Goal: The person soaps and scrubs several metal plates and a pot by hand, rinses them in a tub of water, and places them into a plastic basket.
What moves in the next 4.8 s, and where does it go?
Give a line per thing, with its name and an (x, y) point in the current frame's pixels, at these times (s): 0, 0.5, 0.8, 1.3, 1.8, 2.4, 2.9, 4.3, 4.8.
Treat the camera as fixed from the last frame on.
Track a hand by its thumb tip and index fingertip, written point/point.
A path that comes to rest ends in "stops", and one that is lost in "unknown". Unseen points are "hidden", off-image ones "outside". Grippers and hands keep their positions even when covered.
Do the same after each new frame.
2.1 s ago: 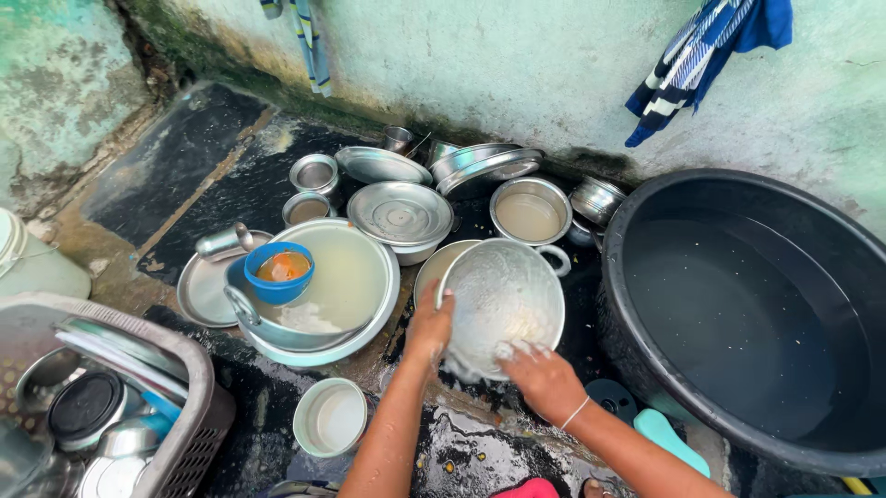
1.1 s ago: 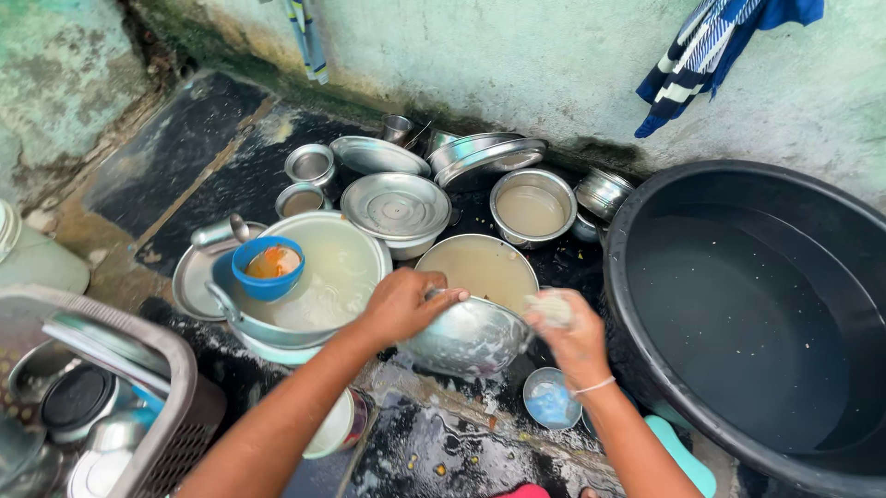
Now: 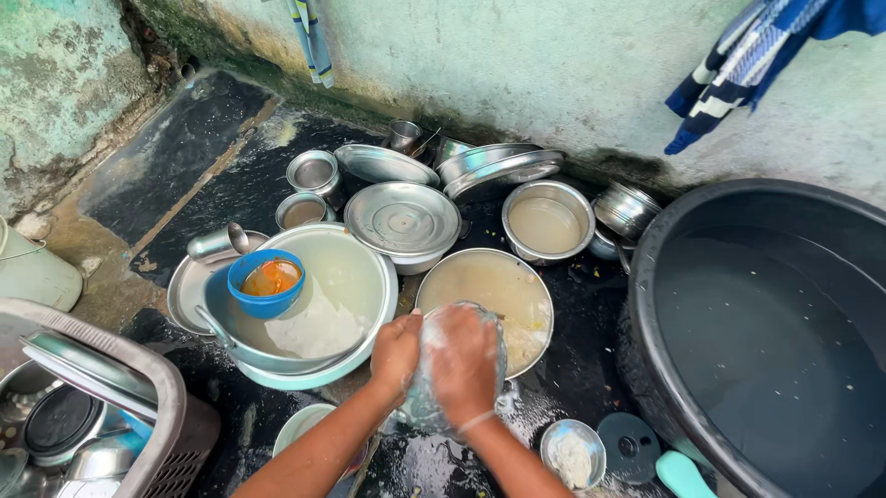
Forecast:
aluminium pot with two handles: (446, 371) (510, 349) (516, 333) (534, 320) (539, 293) (525, 336) (525, 327) (540, 329) (510, 308)
left hand: (418, 314)/(431, 334) (464, 282)/(479, 299) (489, 262)/(490, 283) (541, 279)/(531, 281) (498, 240)/(501, 249) (552, 317)/(541, 313) (549, 296)/(537, 290) (487, 265)/(489, 253) (493, 264)/(492, 242)
right hand: (448, 341)/(456, 315) (621, 281)/(622, 271) (769, 337)/(751, 337) (735, 291)/(717, 288) (673, 249)/(640, 256) (683, 280)/(665, 289) (562, 323)/(560, 325) (578, 269)/(559, 277) (748, 327)/(753, 342)

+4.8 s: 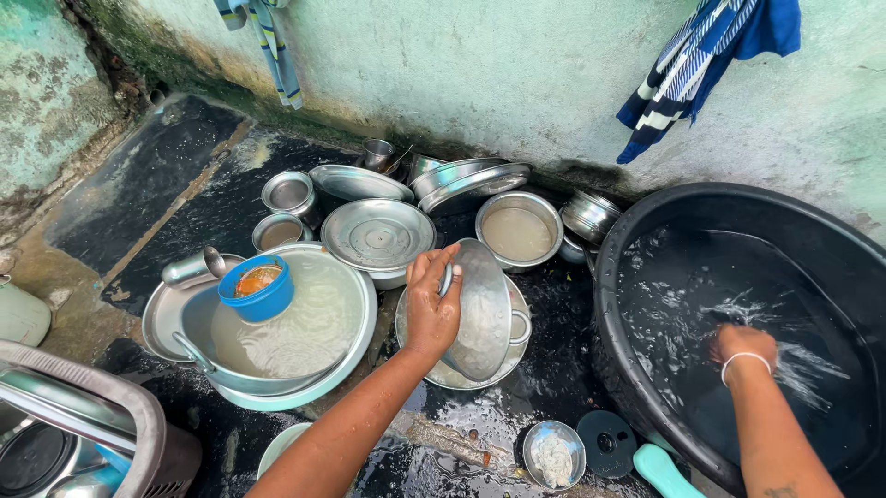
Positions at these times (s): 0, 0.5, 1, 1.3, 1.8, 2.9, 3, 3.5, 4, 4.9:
aluminium pot with two handles: (478, 311) (477, 326) (429, 331) (491, 282) (772, 257) (675, 374) (696, 371) (684, 376) (688, 370) (691, 390)
left hand: (459, 270)/(458, 249) (434, 282)/(435, 263) (393, 259)/(381, 248) (405, 275)/(388, 260) (531, 338)/(533, 297) (684, 394)/(668, 333) (685, 394)/(674, 324) (673, 369)/(660, 346) (664, 348)/(670, 342) (694, 357)/(673, 340)
right hand: (708, 317)/(714, 332) (432, 343)/(427, 337) (465, 383)/(464, 372) (525, 320)/(521, 304) (820, 307)/(817, 285) (669, 381)/(662, 361) (685, 366)/(674, 346) (764, 310)/(747, 316) (759, 296)/(736, 299) (700, 317)/(694, 327)

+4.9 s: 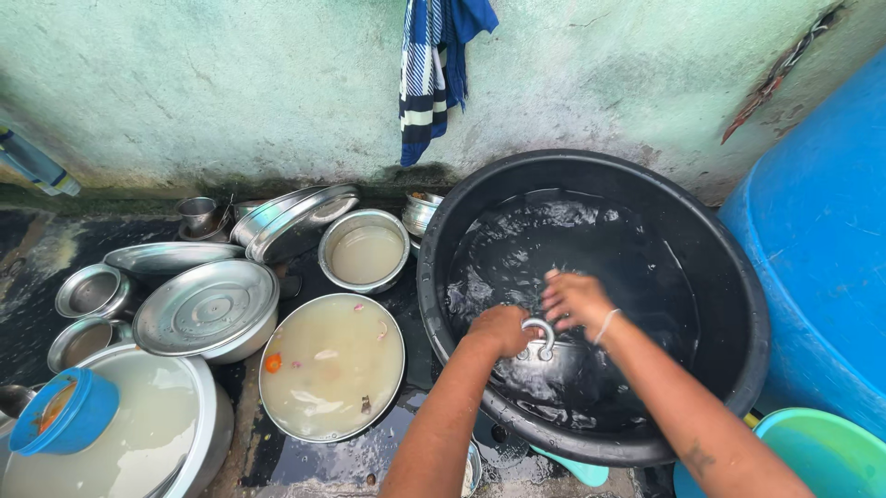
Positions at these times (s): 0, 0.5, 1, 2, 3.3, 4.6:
aluminium pot with two handles: (551, 367) (547, 355) (538, 352) (543, 326) (542, 337) (516, 288)
left hand: (543, 335)/(528, 321) (529, 317)/(519, 310) (514, 320)/(499, 310) (503, 327)/(501, 297) (506, 337)/(498, 341) (399, 288)/(431, 285)
right hand: (554, 286)/(553, 295) (569, 267)/(557, 273) (573, 265)/(554, 277) (527, 377)/(524, 366) (553, 402)/(557, 391) (598, 195)/(581, 206)

